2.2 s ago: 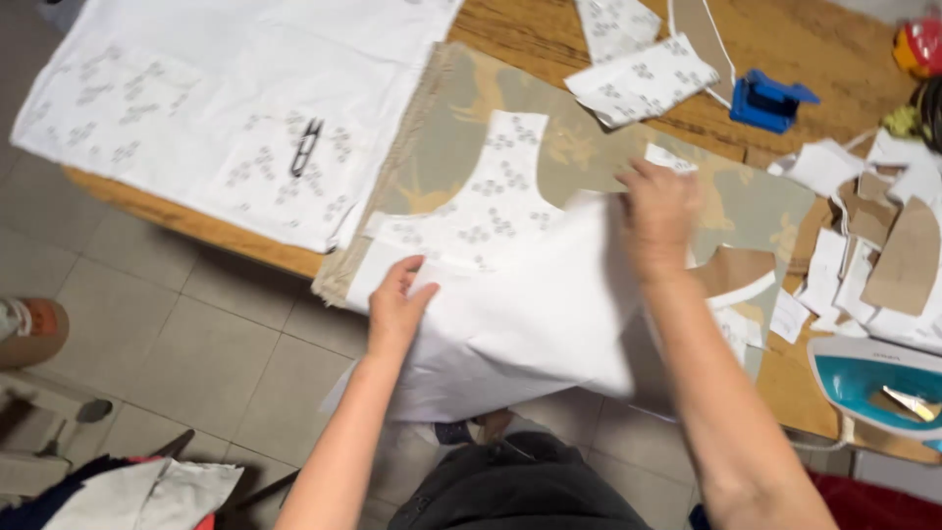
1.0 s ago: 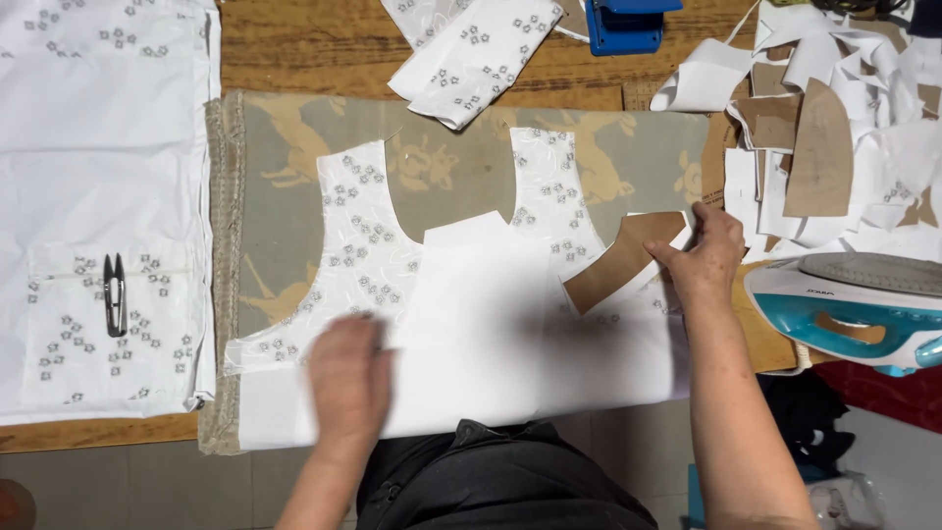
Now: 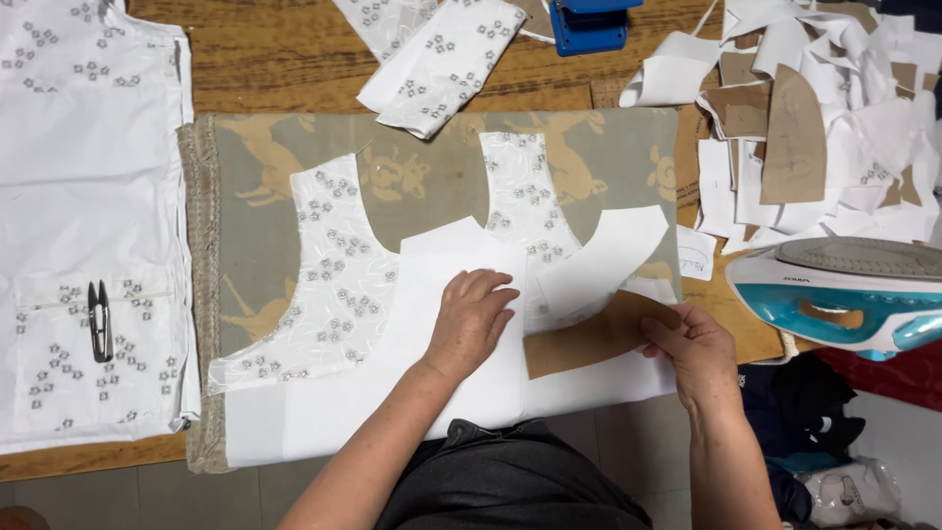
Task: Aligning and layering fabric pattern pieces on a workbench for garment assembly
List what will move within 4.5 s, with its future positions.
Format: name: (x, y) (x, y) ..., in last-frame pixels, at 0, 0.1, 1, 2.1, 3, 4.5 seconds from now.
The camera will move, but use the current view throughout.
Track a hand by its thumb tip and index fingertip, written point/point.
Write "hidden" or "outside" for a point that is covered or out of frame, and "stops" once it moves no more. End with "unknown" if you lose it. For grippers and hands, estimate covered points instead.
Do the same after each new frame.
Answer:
curved brown cardboard template: (601, 336) (606, 341) (775, 152) (754, 152) stops
small curved white fabric piece: (606, 262) (606, 262) (606, 262) (566, 297) (465, 269) (468, 268)
left hand: (512, 312)/(516, 295) (532, 301)/(526, 289) (553, 311)/(547, 276) (537, 354)/(531, 315) (417, 264)/(394, 245) (416, 263)/(405, 251)
right hand: (649, 326)/(658, 315) (652, 323)/(663, 312) (746, 212)/(740, 211) (587, 349)/(573, 318) (531, 276)/(540, 273) (553, 264)/(555, 280)

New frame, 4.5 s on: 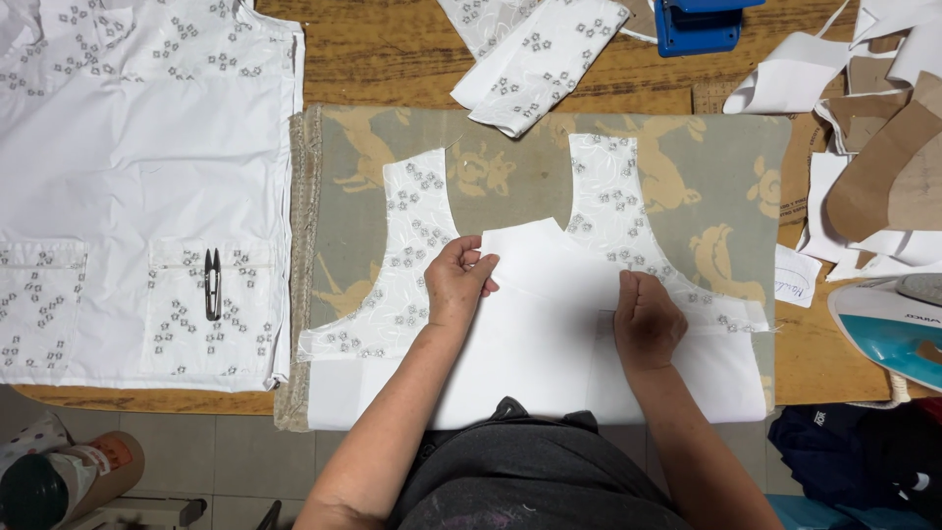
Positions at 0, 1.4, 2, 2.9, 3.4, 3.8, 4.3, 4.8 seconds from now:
small curved white fabric piece: (542, 268) (545, 268) (543, 267) (525, 259) (526, 254) (527, 254) (540, 259) (547, 263)
left hand: (491, 259)/(481, 246) (493, 260)/(482, 246) (489, 247)/(486, 249) (468, 234)/(469, 239) (471, 225)/(472, 228) (490, 238)/(476, 224) (491, 243)/(479, 226) (499, 257)/(487, 233)
right hand: (629, 272)/(629, 288) (633, 275)/(633, 291) (633, 273)/(631, 299) (595, 269)/(608, 290) (595, 268)/(609, 291) (596, 271)/(610, 290) (610, 280)/(623, 294) (622, 287)/(631, 296)

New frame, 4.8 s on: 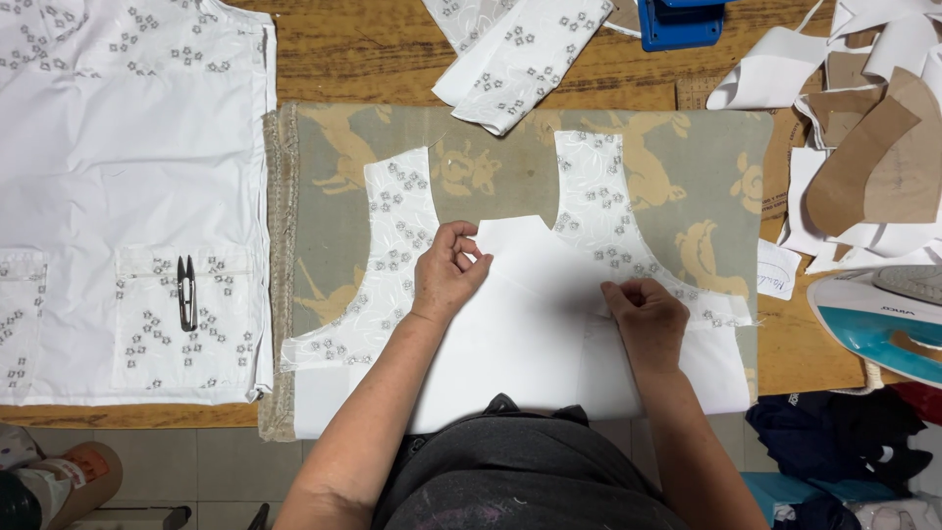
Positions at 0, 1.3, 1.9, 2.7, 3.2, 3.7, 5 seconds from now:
small curved white fabric piece: (533, 262) (515, 252) (519, 245) (520, 247) (518, 240) (524, 249) (526, 269)
left hand: (486, 259)/(472, 234) (461, 241)/(438, 209) (469, 225)/(446, 197) (464, 226)/(435, 199) (555, 314)/(540, 258) (560, 315)/(546, 255) (554, 327)/(539, 278)
right hand: (609, 286)/(617, 294) (584, 268)/(594, 287) (583, 271)/(593, 285) (584, 278)/(602, 271) (580, 279)/(599, 270) (581, 294)/(590, 276) (576, 319)/(579, 333)

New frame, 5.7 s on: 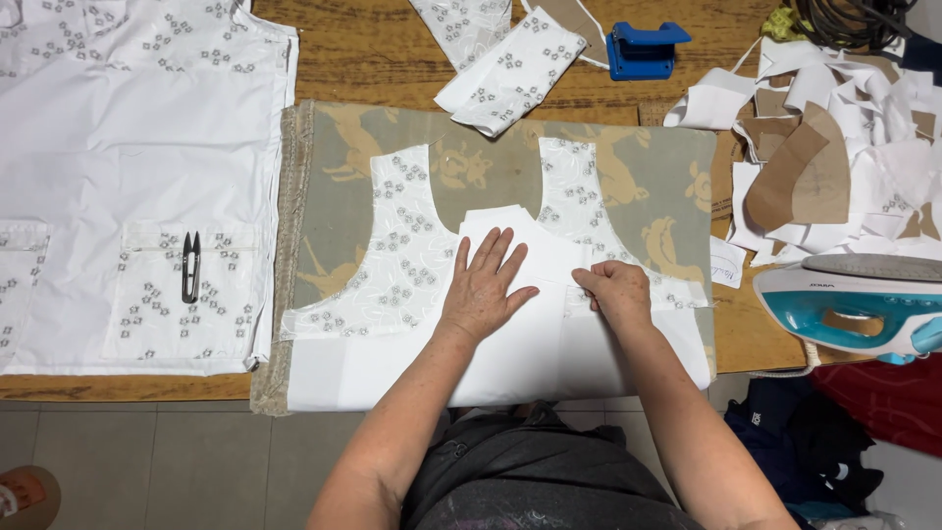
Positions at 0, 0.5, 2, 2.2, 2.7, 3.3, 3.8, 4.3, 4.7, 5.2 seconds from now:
small curved white fabric piece: (527, 250) (527, 248) (527, 251) (526, 251) (520, 250) (515, 244) (508, 252) (504, 243) stops
left hand: (541, 288)/(524, 250) (544, 291)/(526, 246) (518, 277)/(511, 274) (531, 292)/(516, 282) (535, 306)/(521, 292) (508, 273)/(512, 247) (491, 245)/(462, 226) (481, 237)/(453, 213) stops
right hand: (580, 276)/(586, 286) (576, 275)/(584, 280) (586, 275)/(596, 281) (582, 274)/(590, 279) (563, 262)/(571, 284) (559, 277)/(561, 288) (555, 279)/(563, 288) (554, 265)/(564, 282) stops

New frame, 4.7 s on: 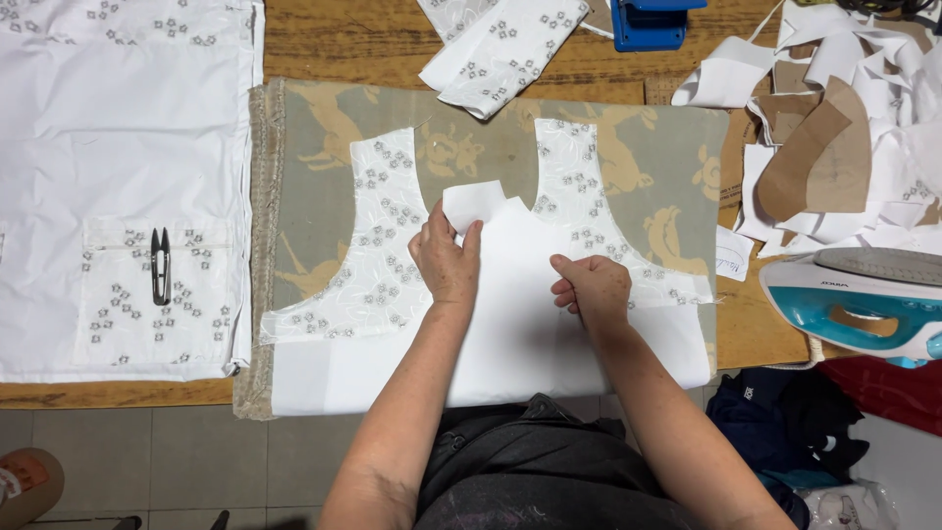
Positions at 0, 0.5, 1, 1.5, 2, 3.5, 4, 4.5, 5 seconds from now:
large white fabric panel: (505, 321) (505, 321) (505, 321) (505, 321) (505, 321) (492, 318) (522, 474) (612, 471) (598, 438)
small curved white fabric piece: (500, 233) (502, 235) (503, 234) (503, 234) (504, 232) (687, 370) (636, 320) (614, 286) (614, 286)
left hand: (476, 224)/(447, 202) (478, 226)/(452, 207) (478, 226)/(450, 206) (477, 224)/(451, 206) (477, 224)/(451, 205) (505, 249)/(500, 223) (530, 521)/(516, 487) (609, 496)/(590, 473) outside/(588, 434)
right hand: (553, 259)/(563, 277) (553, 261)/(564, 278) (553, 261)/(564, 278) (554, 260)/(564, 278) (553, 261)/(564, 278) (749, 433)/(759, 436) (676, 360)/(688, 360) (694, 448)/(681, 387) (670, 488)/(650, 497)

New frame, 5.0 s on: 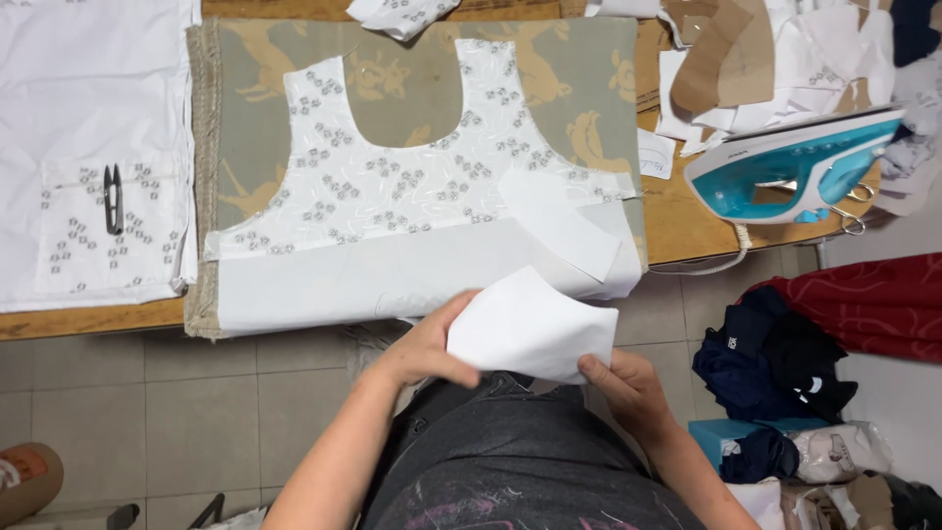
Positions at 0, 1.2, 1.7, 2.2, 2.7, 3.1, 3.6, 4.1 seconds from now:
large white fabric panel: (530, 331) (529, 276) (533, 249) stops
left hand: (482, 392)/(497, 299) (474, 269)/(457, 275) (519, 228)/(485, 244) (520, 216)/(506, 215) (516, 215)/(503, 214) (513, 222)/(499, 223) (517, 224)/(504, 222) (511, 215)/(500, 216)
right hand: (589, 358)/(573, 371) (590, 288)/(587, 284) (590, 274)/(582, 288) (623, 250)/(618, 262) (610, 266)/(603, 271) (604, 268)/(599, 272) (620, 252)/(600, 272) (600, 261)/(597, 275)

